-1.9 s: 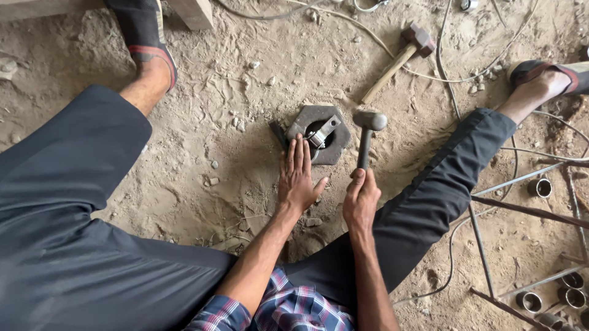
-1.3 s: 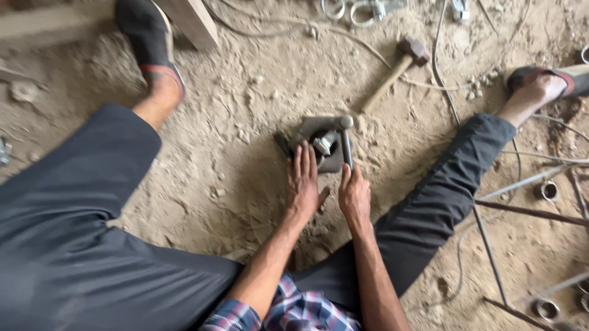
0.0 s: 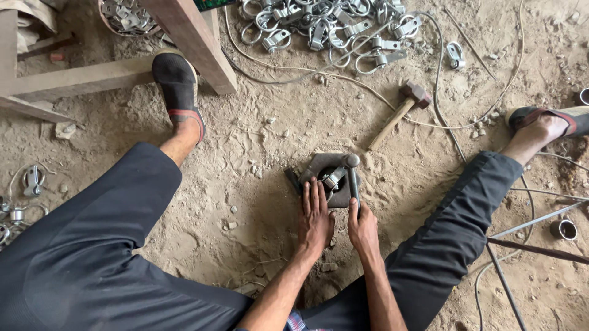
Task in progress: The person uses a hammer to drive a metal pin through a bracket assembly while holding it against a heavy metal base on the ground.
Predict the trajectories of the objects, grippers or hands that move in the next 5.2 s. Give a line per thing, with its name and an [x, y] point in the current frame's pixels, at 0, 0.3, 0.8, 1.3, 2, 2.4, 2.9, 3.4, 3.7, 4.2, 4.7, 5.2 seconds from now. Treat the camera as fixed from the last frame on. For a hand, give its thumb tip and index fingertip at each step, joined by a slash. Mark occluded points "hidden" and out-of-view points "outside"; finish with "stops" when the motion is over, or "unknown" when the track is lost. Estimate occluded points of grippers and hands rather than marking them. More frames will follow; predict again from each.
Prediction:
right hand: [354, 199]/[352, 211] [355, 199]/[350, 213] [354, 199]/[351, 213] [355, 200]/[351, 212] [354, 200]/[351, 213] [354, 200]/[351, 213] [355, 200]/[351, 214] [355, 200]/[350, 214] [354, 200]/[350, 214] [353, 201]/[351, 214] [356, 203]/[354, 210] [362, 202]/[363, 207]

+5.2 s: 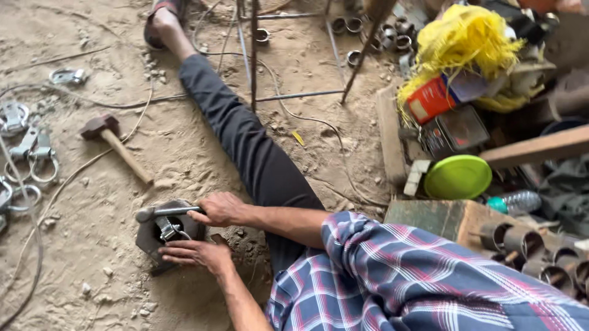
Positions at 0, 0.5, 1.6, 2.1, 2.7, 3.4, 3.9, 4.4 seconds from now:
small steel hammer with metal handle: [166, 212] [168, 214] [158, 212] [162, 186] [164, 209] [162, 195] [159, 190] [160, 195]
silver metal bracket with ring: [168, 231] [170, 233] [159, 231] [158, 228] [160, 228] [161, 231] [151, 241] [149, 246]
left hand: [213, 232]/[164, 247] [219, 231]/[169, 247] [198, 244]/[158, 249] [194, 241]/[158, 245] [199, 242]/[155, 246] [190, 236]/[158, 243] [163, 260]/[160, 258] [173, 243]/[142, 264]
right hand: [189, 216]/[201, 211] [191, 217]/[212, 215] [178, 216]/[196, 212] [182, 202]/[196, 205] [180, 210]/[206, 210] [185, 192]/[208, 204] stops

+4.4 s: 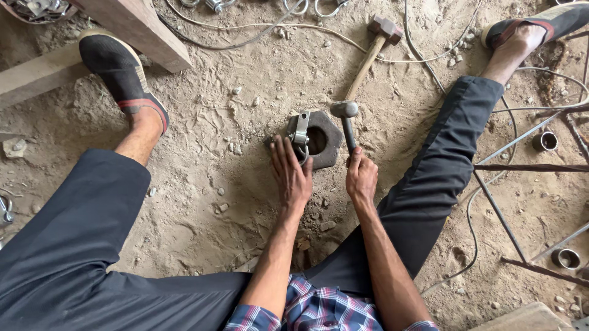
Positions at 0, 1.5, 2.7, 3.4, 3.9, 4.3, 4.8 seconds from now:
small steel hammer with metal handle: [348, 127] [342, 131] [329, 132] stops
silver metal bracket with ring: [300, 138] [313, 139] stops
right hand: [359, 150]/[351, 171] [351, 152]/[344, 170] [338, 149]/[338, 168] stops

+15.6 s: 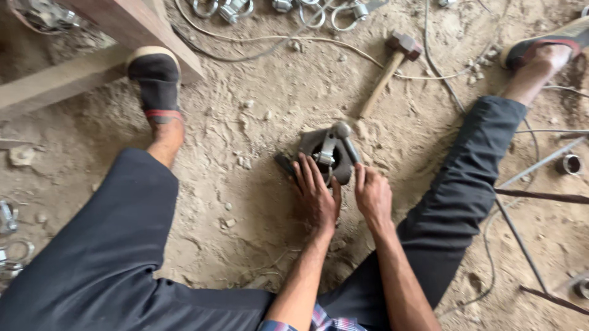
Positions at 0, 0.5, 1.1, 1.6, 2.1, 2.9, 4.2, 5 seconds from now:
small steel hammer with metal handle: [349, 146] [377, 143] [338, 150] [344, 149] [355, 147] [352, 149] [353, 146] [339, 154]
left hand: [332, 175]/[308, 158] [331, 178]/[306, 158] [329, 176]/[303, 157] [330, 180]/[307, 160] [330, 181]/[308, 160] [331, 181]/[309, 161] [308, 164]/[307, 159] unknown
right hand: [360, 165]/[359, 179] [380, 175]/[368, 188] [352, 167]/[348, 187] [351, 170]/[355, 182] [366, 169]/[359, 190] [360, 170]/[359, 191] [366, 170]/[357, 193] [352, 174]/[350, 196]

